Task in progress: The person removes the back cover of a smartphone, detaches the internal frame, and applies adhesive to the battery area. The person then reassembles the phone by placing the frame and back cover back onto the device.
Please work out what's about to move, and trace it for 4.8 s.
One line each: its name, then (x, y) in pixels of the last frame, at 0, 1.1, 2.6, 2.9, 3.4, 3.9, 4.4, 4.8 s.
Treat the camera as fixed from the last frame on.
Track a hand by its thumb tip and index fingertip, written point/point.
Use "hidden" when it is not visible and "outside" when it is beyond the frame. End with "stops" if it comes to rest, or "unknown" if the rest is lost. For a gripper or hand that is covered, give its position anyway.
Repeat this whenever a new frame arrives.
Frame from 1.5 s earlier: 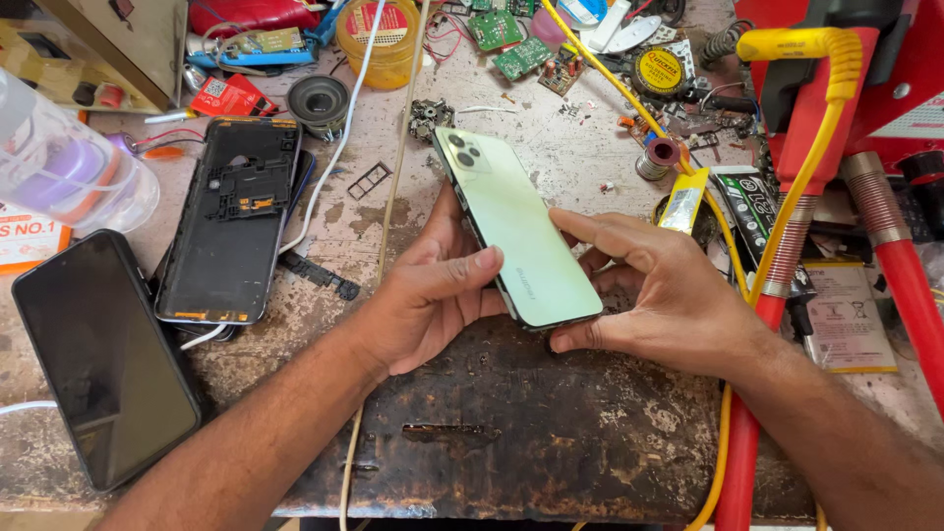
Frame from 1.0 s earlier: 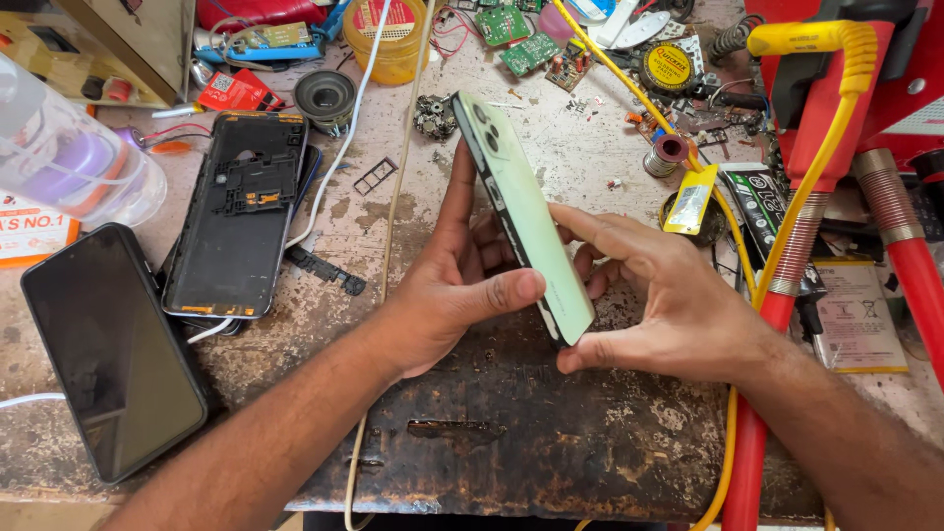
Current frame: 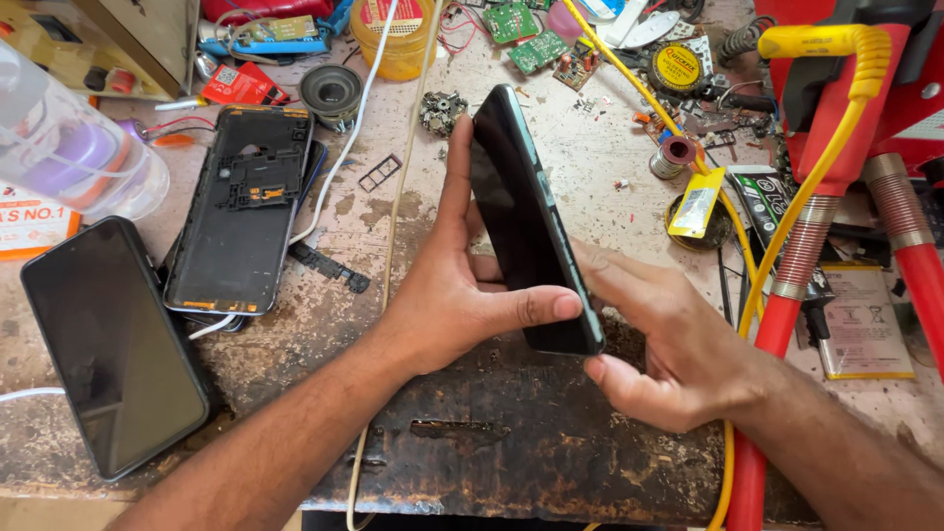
light green smartphone: (531, 221) (502, 238) (509, 241) (519, 243) (528, 264) (510, 258) (517, 267) (528, 272)
light green phone back cover: (553, 218) (508, 236) (526, 229) (536, 228) (547, 219) (520, 221) (531, 217) (545, 215)
left hand: (568, 309)/(448, 119) (534, 313)/(441, 132) (512, 340)/(530, 188) (513, 328)/(512, 181) (489, 318)/(544, 195) (494, 273)/(533, 204) (494, 282)/(549, 234) (510, 293)/(573, 250)
right hand: (604, 369)/(554, 240) (578, 369)/(541, 255) (559, 350)/(541, 300) (567, 342)/(552, 309) (586, 293)/(610, 298) (563, 320)/(550, 278) (591, 279)/(604, 265) (616, 257)/(631, 240)

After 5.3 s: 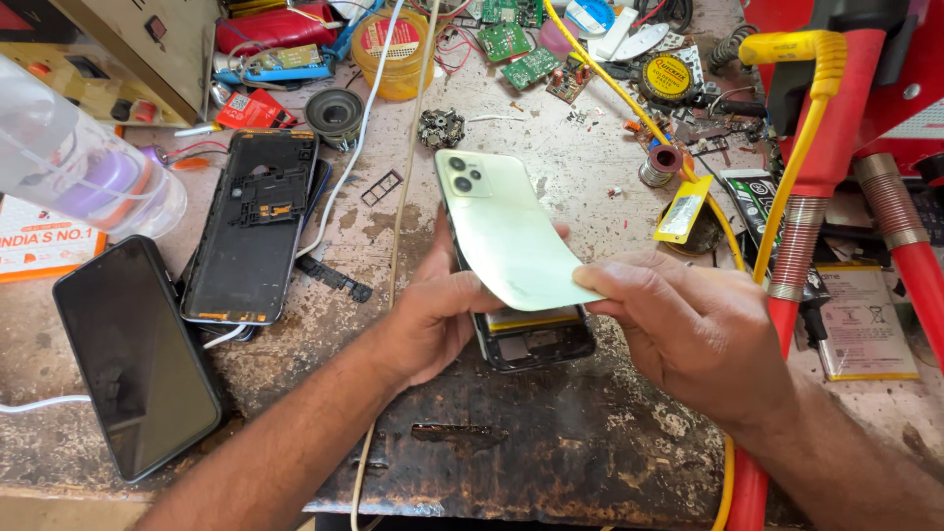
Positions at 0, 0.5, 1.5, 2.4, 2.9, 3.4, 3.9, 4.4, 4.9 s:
light green smartphone: (512, 265) (516, 269) (528, 254) (526, 260) (528, 264) (531, 264) (534, 264) (534, 244) (537, 216)
light green phone back cover: (509, 236) (515, 237) (530, 222) (537, 245) (538, 237) (541, 234) (544, 231) (545, 247) (509, 242)
left hand: (503, 290)/(503, 177) (509, 297)/(441, 149) (520, 274)/(456, 154) (505, 282)/(442, 172) (502, 277)/(454, 135) (509, 276)/(465, 146) (506, 274)/(471, 148) (516, 282)/(456, 151) (541, 245)/(450, 154)
right hand: (598, 296)/(590, 270) (611, 275)/(606, 257) (631, 236)/(624, 227) (617, 277)/(602, 240) (611, 263)/(602, 234) (612, 267)/(609, 240) (616, 263)/(607, 235) (598, 292)/(593, 258) (567, 331)/(539, 312)

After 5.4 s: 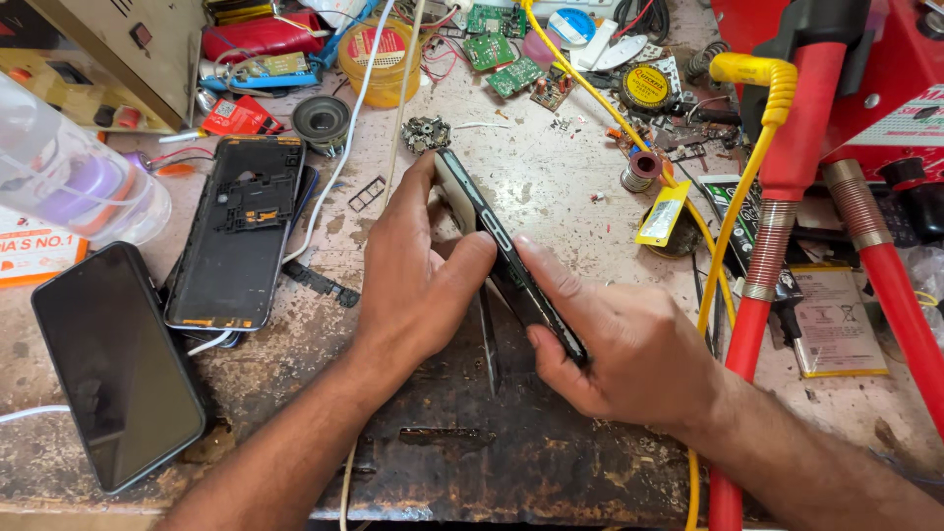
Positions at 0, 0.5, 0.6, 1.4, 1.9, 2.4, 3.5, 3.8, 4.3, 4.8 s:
light green smartphone: (510, 257) (506, 265) (505, 267) (504, 270) (504, 270) (498, 276) (513, 261) (512, 269) (513, 267) (519, 263)
light green phone back cover: (481, 295) (476, 317) (475, 316) (480, 307) (474, 307) (469, 301) (481, 299) stops
left hand: (481, 238)/(452, 152) (478, 225)/(459, 161) (474, 231)/(455, 169) (450, 207)/(443, 175) (441, 194)/(443, 176) (427, 185)/(444, 182) (427, 198)/(443, 179) (424, 194)/(453, 194) (428, 200)/(454, 198) (411, 200)/(430, 200)
right hand: (538, 333)/(523, 234) (537, 343)/(519, 249) (534, 344)/(518, 251) (537, 346)/(514, 254) (537, 348)/(513, 255) (534, 346)/(508, 259) (541, 314)/(525, 254) (545, 329)/(532, 258) (548, 322)/(532, 257) (557, 319)/(539, 258)

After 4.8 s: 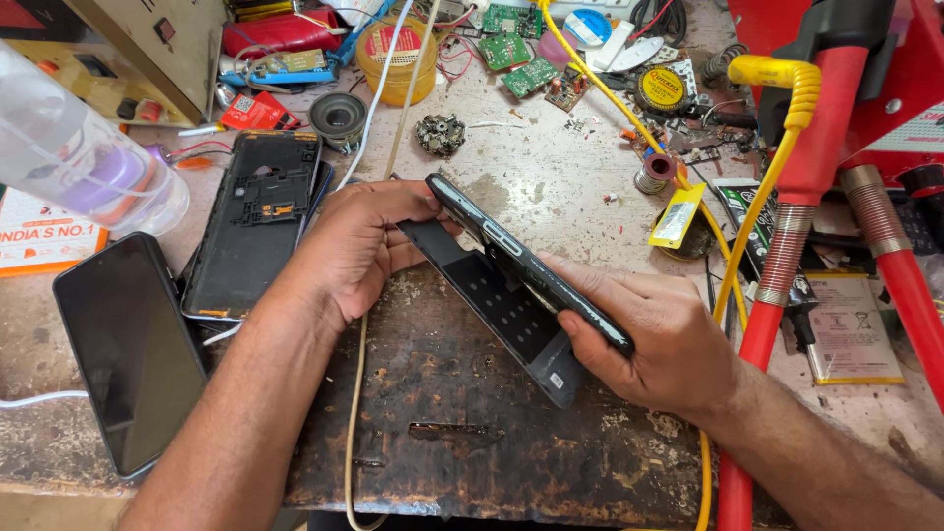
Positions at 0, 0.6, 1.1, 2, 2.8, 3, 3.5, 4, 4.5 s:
light green smartphone: (529, 263) (521, 275) (531, 261) (575, 204) (583, 214) (584, 211) (541, 262) (472, 271) (492, 297)
light green phone back cover: (493, 302) (487, 308) (496, 301) (548, 241) (587, 214) (589, 207) (561, 262) (475, 268) (511, 275)
left hand: (423, 198)/(441, 199) (427, 209)/(440, 200) (423, 202)/(435, 200) (429, 205)/(451, 176) (458, 216)/(454, 177) (460, 212)/(454, 169) (440, 190)/(527, 168) (383, 191)/(514, 217) (422, 202)/(475, 161)
right hand: (566, 319)/(549, 258) (565, 333)/(544, 264) (573, 316)/(556, 257) (622, 254)/(609, 276) (660, 218)/(606, 213) (660, 203)/(599, 198) (620, 325)/(559, 294) (587, 272)/(564, 268) (553, 392)/(523, 296)

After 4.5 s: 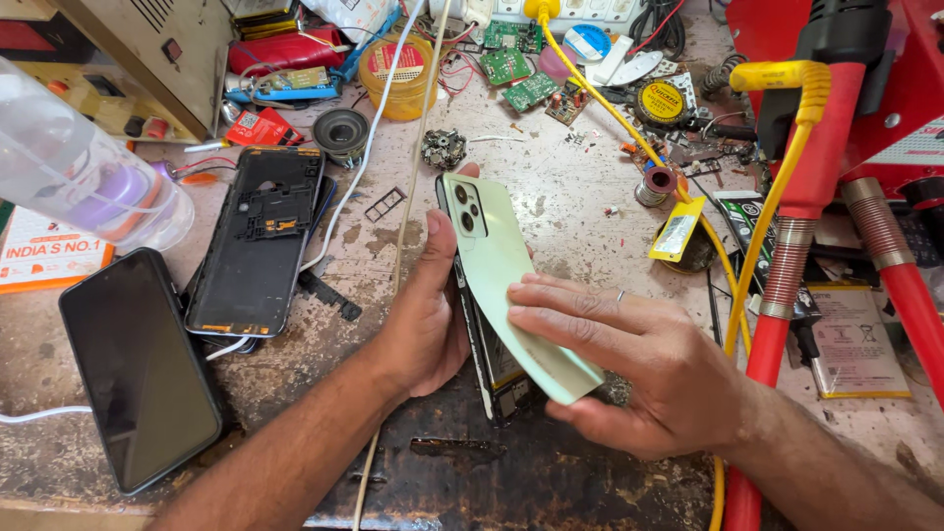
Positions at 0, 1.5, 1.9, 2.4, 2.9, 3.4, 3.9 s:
light green smartphone: (494, 310) (498, 312) (497, 300) (494, 304) (491, 307) (460, 300) (470, 304)
light green phone back cover: (513, 288) (512, 272) (508, 263) (505, 262) (500, 265) (492, 270) (490, 305)
left hand: (425, 216)/(477, 174) (429, 225)/(479, 183) (491, 274)/(466, 172) (476, 305)/(482, 169) (467, 312)/(480, 167) (448, 287)/(442, 163) (434, 310)/(484, 167)
right hand: (557, 406)/(526, 309) (604, 330)/(551, 290) (583, 332)/(544, 280) (567, 338)/(546, 293) (565, 342)/(538, 294) (571, 388)/(562, 260) (678, 308)/(695, 287)

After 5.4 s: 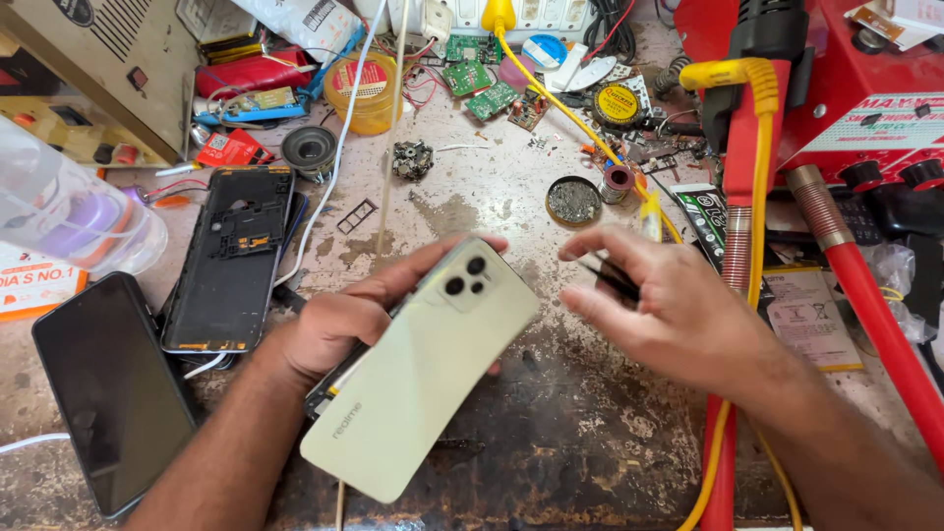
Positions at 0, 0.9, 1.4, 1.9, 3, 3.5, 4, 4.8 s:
light green smartphone: (401, 342) (414, 364) (428, 377) (432, 394) (407, 391) (422, 280) (399, 264) (386, 234)
light green phone back cover: (422, 366) (432, 397) (455, 412) (470, 414) (419, 425) (419, 262) (408, 231) (394, 206)
black tweezers: (612, 279) (551, 306) (569, 315) (565, 312) (534, 316) (577, 254) (567, 290) (566, 310)
left hand: (371, 351)/(501, 247) (408, 372)/(516, 285) (430, 399)/(541, 277) (423, 399)/(506, 365) (410, 363)/(520, 394) (159, 204)/(456, 192) (404, 253)/(449, 166) (318, 200)/(421, 175)
right hand: (574, 297)/(572, 261) (552, 309)/(527, 279) (553, 310)/(543, 282) (560, 306)/(539, 276) (563, 324)/(508, 288) (568, 256)/(555, 228) (545, 285)/(533, 253) (524, 312)/(506, 294)

